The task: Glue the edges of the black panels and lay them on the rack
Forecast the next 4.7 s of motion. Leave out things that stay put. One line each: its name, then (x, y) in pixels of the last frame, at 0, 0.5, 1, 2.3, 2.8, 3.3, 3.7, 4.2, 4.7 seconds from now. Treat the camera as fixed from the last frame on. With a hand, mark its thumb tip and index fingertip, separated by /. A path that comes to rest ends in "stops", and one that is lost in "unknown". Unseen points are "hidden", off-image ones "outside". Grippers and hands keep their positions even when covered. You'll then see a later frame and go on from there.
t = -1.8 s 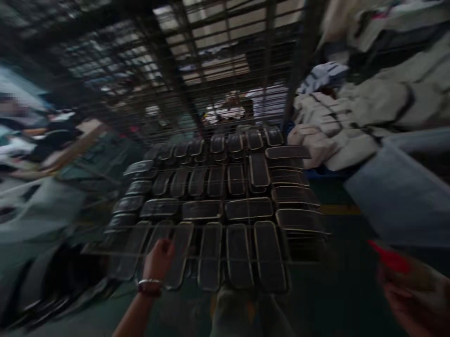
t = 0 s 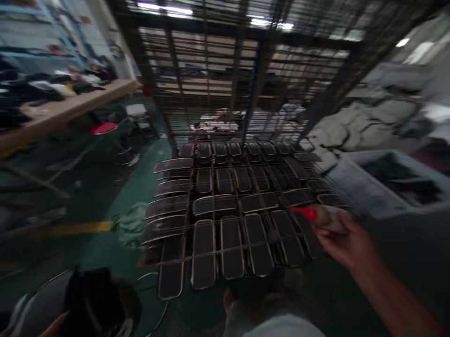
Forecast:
glue bottle with red nozzle: (327, 218) (369, 215) outside outside outside outside (447, 225) (427, 238) (422, 218)
black rounded panel: hidden hidden (374, 245) (359, 244) (387, 233) (399, 236) (410, 239) (359, 226) (335, 212)
right hand: (335, 218)/(332, 213) (387, 205)/(381, 208) outside outside outside outside/(447, 195) outside/(442, 209) outside/(420, 214) (445, 215)/(427, 201)

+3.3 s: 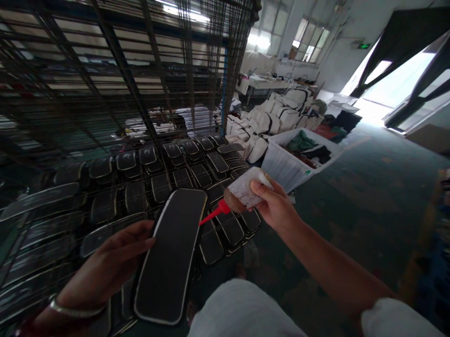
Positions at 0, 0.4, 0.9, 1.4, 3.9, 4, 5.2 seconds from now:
glue bottle with red nozzle: (244, 193) (236, 216) (227, 232) (229, 211) (213, 220) (213, 224) (233, 184)
black rounded panel: (169, 255) (161, 263) (150, 253) (139, 238) (167, 228) (167, 228) hidden
right hand: (251, 181)/(251, 183) (243, 209)/(242, 198) (233, 228)/(233, 206) (235, 206)/(238, 193) (221, 204)/(216, 203) (220, 208)/(213, 207) (238, 175)/(239, 169)

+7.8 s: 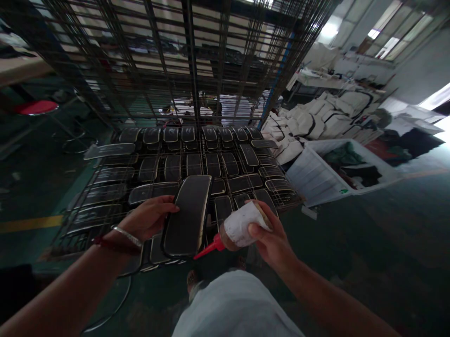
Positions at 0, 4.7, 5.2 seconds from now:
glue bottle with red nozzle: (241, 227) (363, 189) (311, 159)
black rounded panel: (188, 215) (283, 145) (280, 145)
left hand: (183, 212)/(181, 203) (277, 141)/(273, 144) (272, 144)/(268, 150)
right hand: (249, 221)/(248, 203) (365, 188)/(360, 187) (314, 155)/(309, 156)

